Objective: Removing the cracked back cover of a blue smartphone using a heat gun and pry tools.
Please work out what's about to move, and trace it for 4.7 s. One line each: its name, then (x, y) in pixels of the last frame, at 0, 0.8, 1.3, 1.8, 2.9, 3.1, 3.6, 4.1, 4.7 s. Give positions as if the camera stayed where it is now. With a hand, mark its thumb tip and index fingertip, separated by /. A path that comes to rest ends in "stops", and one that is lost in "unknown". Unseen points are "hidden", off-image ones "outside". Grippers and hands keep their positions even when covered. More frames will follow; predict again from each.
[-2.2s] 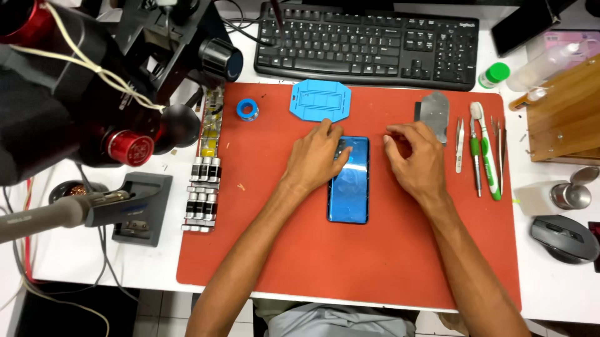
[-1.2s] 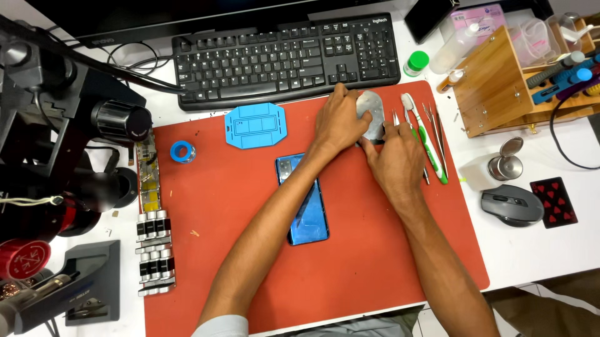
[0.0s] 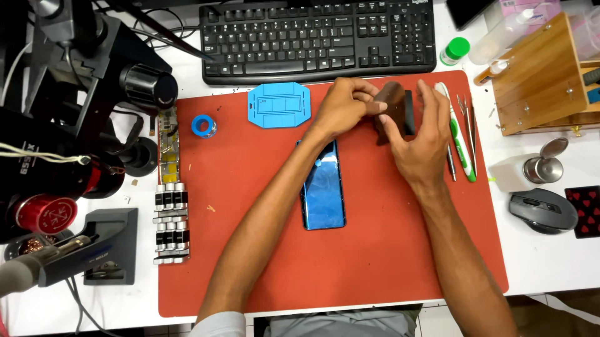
thin gray metal pry tool: (390, 111) (354, 157) (350, 165) (345, 173) (346, 180) (347, 182) (343, 188) (341, 186) (339, 192)
left hand: (379, 107)/(376, 97) (328, 168)/(314, 135) (324, 184)/(313, 139) (323, 147)/(321, 128) (321, 151)/(321, 128) (322, 155)/(322, 130) (320, 158)/(318, 126) (319, 155)/(318, 128) (322, 145)/(321, 131)
right hand: (382, 115)/(418, 83) (351, 149)/(352, 135) (337, 154)/(345, 151) (332, 168)/(337, 168) (336, 178)/(342, 180) (337, 180)/(340, 183) (336, 183)/(344, 188) (332, 181)/(336, 186) (333, 184)/(343, 193)

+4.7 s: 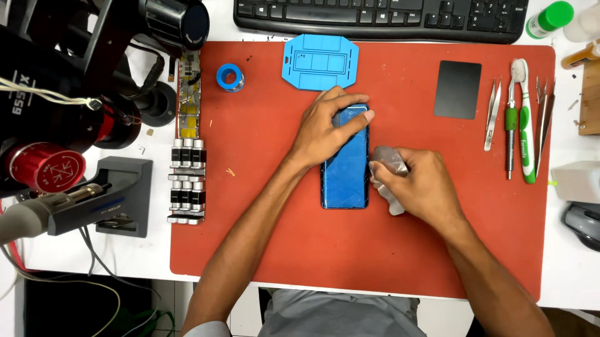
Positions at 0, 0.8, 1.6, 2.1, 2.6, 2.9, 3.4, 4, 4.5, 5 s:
blue smartphone with cracked back: (345, 156) (341, 154) (361, 134) (358, 125) stops
thin gray metal pry tool: (389, 178) (388, 176) (400, 157) (414, 155) (407, 162) (405, 164) (400, 161) stops
left hand: (369, 117)/(368, 99) (367, 118)/(363, 94) (350, 106)/(351, 80) (363, 130)/(349, 72) (364, 130)/(350, 71) (369, 130)/(351, 70) (364, 126)/(348, 68) (369, 129)/(358, 71) (365, 126)/(351, 68) (365, 129)/(350, 75)
right hand: (372, 163)/(383, 175) (368, 163)/(371, 172) (388, 139)/(397, 137) (396, 133)/(402, 134) (396, 145)/(401, 154) (390, 145)/(417, 169) (385, 142)/(388, 151) (388, 142)/(413, 168) (385, 137)/(389, 151) (385, 138)/(394, 150)

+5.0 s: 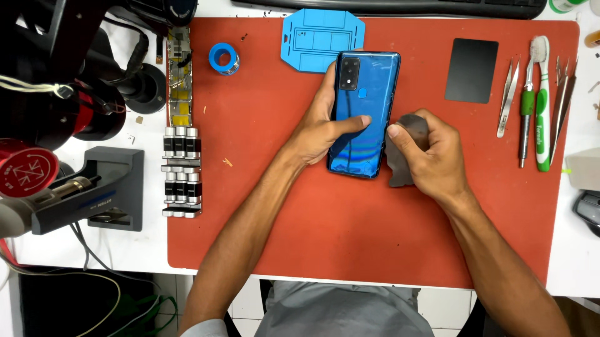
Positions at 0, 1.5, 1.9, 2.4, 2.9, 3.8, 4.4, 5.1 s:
thin gray metal pry tool: (406, 150) (406, 146) (408, 140) (410, 143) (414, 140) (418, 140) (413, 144) (409, 149)
left hand: (371, 117)/(354, 56) (372, 111)/(356, 53) (374, 110)/(357, 62) (378, 114)/(359, 62) (382, 118)/(364, 62) (387, 119)/(362, 61) (381, 118)/(362, 58) (378, 122)/(363, 59)
right hand: (392, 126)/(401, 139) (385, 138)/(389, 134) (395, 120)/(392, 125) (396, 123)/(399, 137) (406, 117)/(411, 135) (406, 119)/(417, 143) (397, 123)/(406, 139) (393, 131)/(404, 149)

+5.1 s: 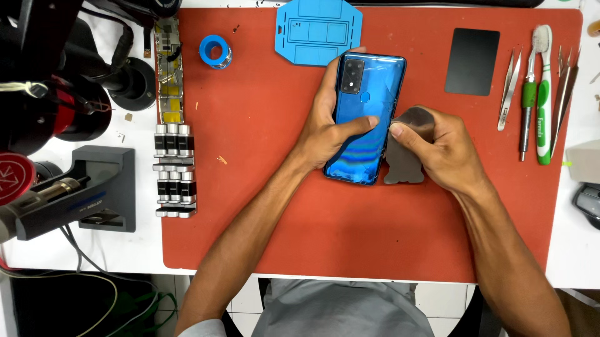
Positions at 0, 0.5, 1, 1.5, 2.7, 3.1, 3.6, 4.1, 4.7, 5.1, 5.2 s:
blue smartphone with cracked back: (365, 118) (369, 116) (369, 117) (368, 113) (363, 113) (348, 121) (340, 112) (339, 114) (339, 117) stops
thin gray metal pry tool: (409, 144) (412, 142) (412, 142) (422, 135) (452, 122) (441, 119) (428, 129) (426, 129) (424, 133) (424, 135) (423, 138)
left hand: (378, 117)/(362, 51) (381, 113)/(366, 59) (383, 116)/(364, 50) (381, 113)/(362, 51) (389, 151)/(387, 55) (375, 158)/(388, 92) (379, 139)/(376, 70) (378, 137)/(377, 72) (384, 142)/(377, 74) (382, 141)/(373, 77) (380, 141)/(372, 79)
right hand: (392, 126)/(404, 144) (400, 117)/(412, 137) (405, 116)/(418, 135) (413, 108)/(418, 124) (414, 120)/(452, 106) (414, 107)/(436, 104) (413, 105)/(414, 119) (407, 108)/(413, 120) (409, 113)/(414, 119) (407, 117)/(413, 128) (404, 121)/(413, 130)

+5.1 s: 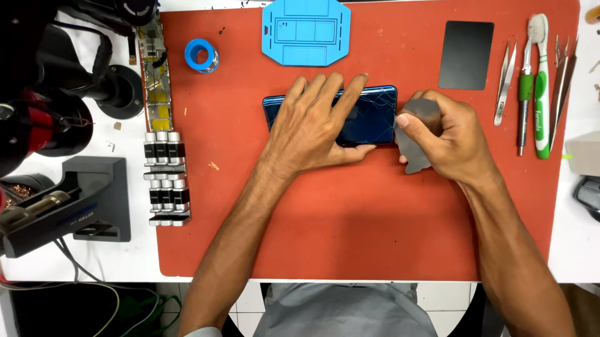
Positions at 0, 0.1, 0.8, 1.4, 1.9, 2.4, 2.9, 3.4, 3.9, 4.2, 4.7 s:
blue smartphone with cracked back: (330, 119) (330, 121) (332, 124) (332, 121) (335, 124) (336, 126) (335, 122) (338, 125) stops
thin gray metal pry tool: (417, 134) (417, 137) (416, 136) (419, 131) (420, 130) (421, 134) (419, 124) (420, 122) (425, 126) stops
left hand: (375, 141)/(362, 75) (373, 141)/(362, 77) (379, 150)/(365, 84) (386, 144)/(366, 82) (387, 143)/(367, 87) (385, 144)/(369, 90) (391, 143)/(365, 82) (384, 137)/(368, 88) (380, 140)/(374, 90) (380, 144)/(375, 91) (387, 150)/(376, 91)
right hand: (399, 115)/(406, 126) (397, 120)/(405, 128) (398, 114)/(406, 124) (405, 110)/(415, 121) (404, 108)/(417, 124) (403, 113)/(410, 124) (406, 101)/(415, 115) (409, 98)/(420, 114) (408, 106)/(416, 115) (407, 106)/(415, 113) (407, 103)/(426, 119)

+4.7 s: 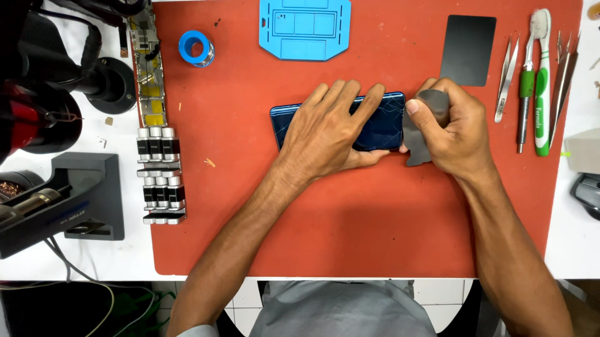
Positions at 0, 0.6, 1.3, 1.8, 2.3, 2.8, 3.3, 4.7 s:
thin gray metal pry tool: (425, 126) (422, 130) (427, 128) (420, 125) (416, 125) (415, 126) (413, 128) (411, 131)
left hand: (387, 148)/(378, 87) (387, 155)/(380, 92) (387, 156)/(376, 92) (379, 153)/(372, 91) (387, 150)/(371, 86) (385, 149)/(367, 87) (380, 158)/(375, 92) (382, 158)/(374, 94)
right hand: (408, 100)/(428, 116) (404, 102)/(417, 115) (416, 108)/(419, 111) (403, 106)/(405, 113) (401, 101)/(409, 116) (402, 101)/(410, 115) (400, 103)/(406, 119) (403, 102)/(406, 121)

